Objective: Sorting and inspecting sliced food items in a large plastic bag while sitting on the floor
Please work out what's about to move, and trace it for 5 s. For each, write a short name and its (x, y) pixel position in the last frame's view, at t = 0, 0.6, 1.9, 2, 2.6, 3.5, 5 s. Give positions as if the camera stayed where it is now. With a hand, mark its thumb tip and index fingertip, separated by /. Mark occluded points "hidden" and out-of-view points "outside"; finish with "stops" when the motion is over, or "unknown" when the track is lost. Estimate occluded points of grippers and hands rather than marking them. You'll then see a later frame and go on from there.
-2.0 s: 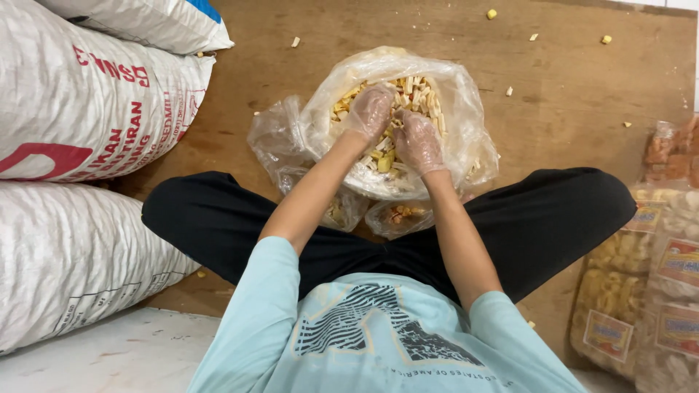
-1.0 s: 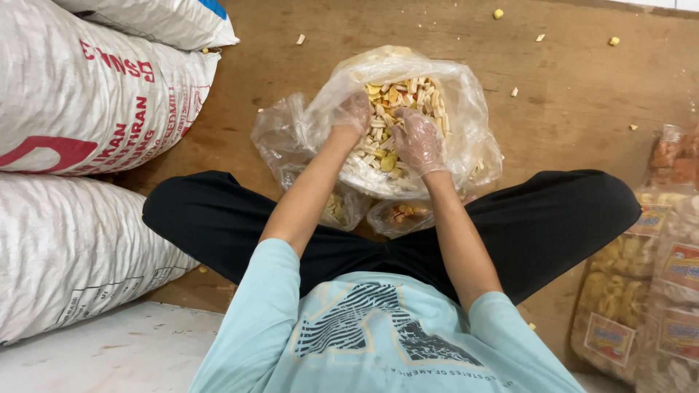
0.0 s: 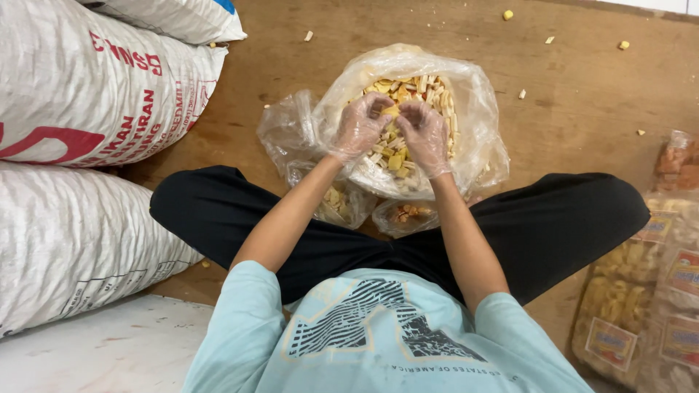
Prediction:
flat yellow food slice: (391, 110) (397, 104) (376, 131) (363, 142) (324, 184) (323, 188) hidden
left hand: (395, 117)/(396, 102) (394, 107)/(394, 88) (374, 136)/(375, 123) (359, 146)/(361, 133) (321, 187)/(323, 177) (319, 192)/(321, 185) (381, 115)/(382, 113)
right hand: (396, 119)/(400, 107) (403, 113)/(407, 99) (369, 139)/(375, 133) (361, 152)/(365, 143) (329, 193)/(329, 184) (328, 197)/(334, 187) (390, 117)/(381, 105)

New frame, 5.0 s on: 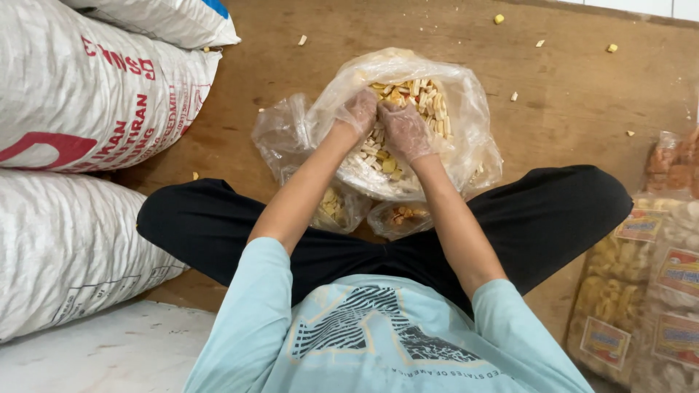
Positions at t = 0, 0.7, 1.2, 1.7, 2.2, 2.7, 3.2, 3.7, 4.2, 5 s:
pale food strip: hidden hidden (383, 113) (341, 161) (328, 178) (326, 183) hidden hidden hidden hidden
left hand: (376, 120)/(377, 117) (375, 106)/(379, 109) (377, 118)/(378, 120) (328, 164)/(335, 163) (325, 186)/(321, 180) (320, 191)/(315, 182) (340, 167)/(338, 163) (364, 135)/(367, 137) (368, 124)/(365, 130) (371, 117)/(377, 123)
right hand: (385, 121)/(376, 109) (392, 119)/(388, 117) (386, 117)/(388, 110) (345, 174)/(348, 168) (336, 191)/(334, 178) (329, 196)/(331, 184) (340, 182)/(340, 173) (378, 160)/(381, 149) (387, 158)/(388, 147) (398, 121)/(400, 104)

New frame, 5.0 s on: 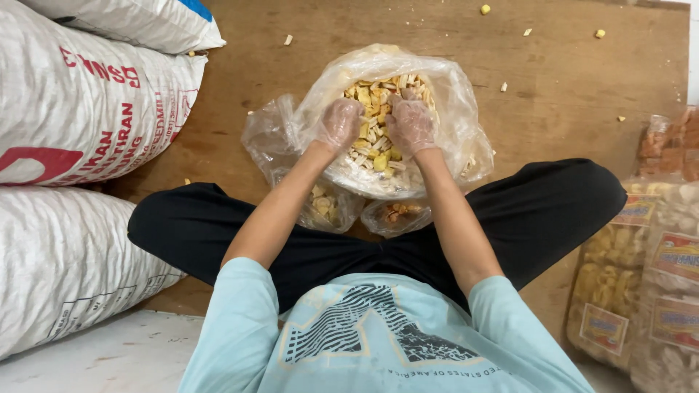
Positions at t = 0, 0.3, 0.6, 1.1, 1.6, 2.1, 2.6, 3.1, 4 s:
small clear plastic bag: (270, 131) (270, 131) (270, 131) (270, 131) (270, 131) (270, 131) (270, 131) (268, 136) (249, 113)
pale food strip: hidden hidden (372, 118) (347, 146) (310, 190) (310, 194) hidden hidden hidden
left hand: (360, 116)/(366, 121) (362, 122)/(368, 119) (369, 120)/(368, 116) (346, 149)/(348, 143) (312, 191)/(312, 182) (311, 200)/(311, 190) (287, 165)/(284, 158) (303, 127)/(289, 131) (244, 116)/(228, 115)
right hand: (388, 118)/(389, 101) (389, 115)/(388, 107) (386, 114)/(388, 109) (355, 150)/(349, 143) (316, 198)/(315, 188) (315, 201)/(316, 192) (308, 203)/(308, 193) (315, 194)/(314, 187) (275, 156)/(264, 129)

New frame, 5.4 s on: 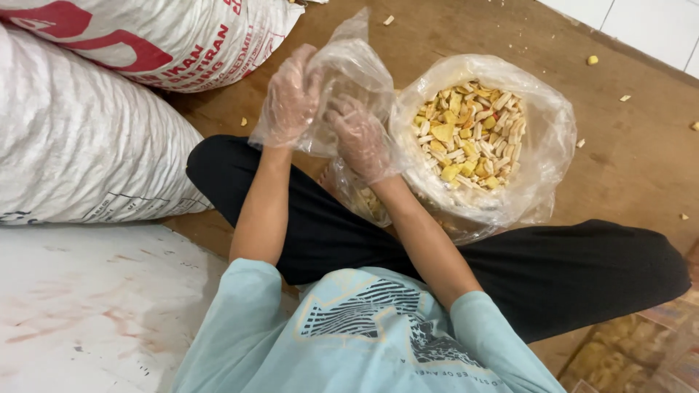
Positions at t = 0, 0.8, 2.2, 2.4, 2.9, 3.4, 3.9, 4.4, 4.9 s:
small clear plastic bag: (345, 87) (338, 86) (369, 107) (369, 109) (370, 107) (368, 107) (363, 114) (365, 107) (369, 107)
left hand: (316, 66)/(313, 47) (307, 66)/(291, 54) (348, 84)/(347, 87) (350, 88)/(349, 89) (356, 104)/(349, 93) (339, 103)/(342, 97) (341, 104)/(344, 97) (340, 100)/(341, 98) (351, 100)/(342, 95)
right hand: (338, 118)/(324, 112) (337, 125)/(325, 114) (423, 162)/(424, 157) (426, 161)/(427, 156) (429, 162)/(431, 156) (427, 162)/(429, 156) (431, 162)/(433, 155) stops

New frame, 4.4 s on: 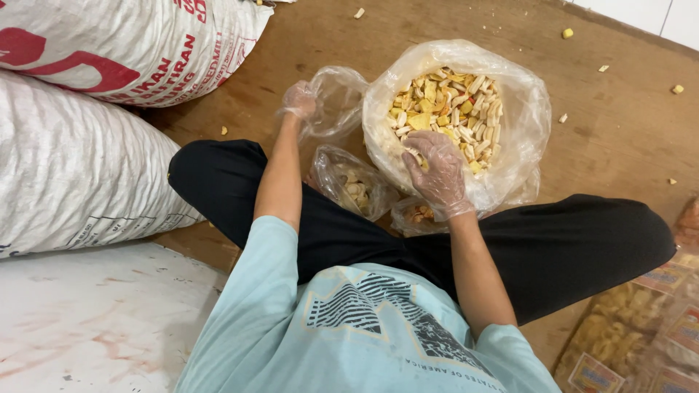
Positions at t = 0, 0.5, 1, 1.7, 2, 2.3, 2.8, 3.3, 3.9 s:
small clear plastic bag: (333, 103) (334, 103) (332, 106) (332, 110) (341, 114) stops
left hand: (312, 98)/(313, 96) (321, 97)/(312, 92) (314, 101)/(311, 96) (320, 94)/(309, 89) (318, 72)/(305, 60) (351, 39)/(354, 31) (445, 117)/(447, 111) (440, 117)/(445, 107) (405, 116)/(421, 87)
right hand: (402, 152)/(404, 145) (402, 153)/(403, 146) (401, 154)/(403, 146) (403, 154)/(404, 146) (421, 149)/(427, 140) (436, 156)/(444, 147) (450, 136)/(452, 120) (443, 135)/(447, 136) (416, 115)/(422, 102)

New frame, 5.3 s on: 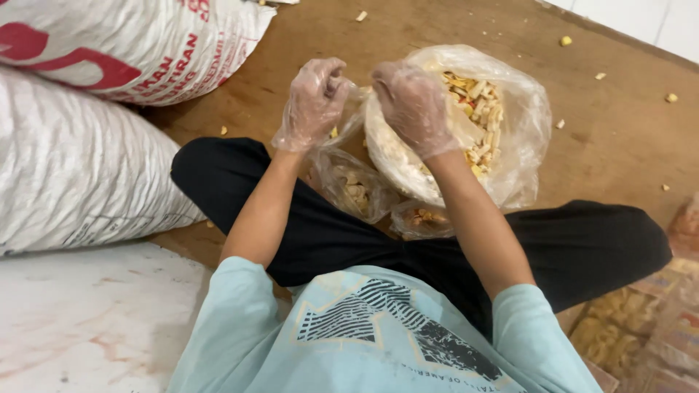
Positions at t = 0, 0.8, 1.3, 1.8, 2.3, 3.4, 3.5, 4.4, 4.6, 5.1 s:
thick yellow food slice: hidden (428, 132) (428, 132) (439, 133) (454, 109) (338, 73) (332, 74) (340, 116) (342, 124) (342, 124)
left hand: (341, 82)/(342, 67) (409, 115)/(404, 114) (411, 121)/(405, 125) (419, 122)/(411, 130) (454, 121)/(449, 117) (341, 77)/(340, 81) (336, 77)/(333, 84) (377, 84)/(377, 79) (418, 117)/(422, 108) (428, 128)/(430, 125)
right hand: (377, 77)/(375, 83) (440, 144)/(447, 138) (445, 143)/(448, 136) (449, 142)/(447, 132) (459, 126)/(477, 106) (345, 78)/(343, 71) (339, 72)/(334, 72) (406, 106)/(405, 97) (451, 137)/(451, 130) (442, 161)/(441, 153)

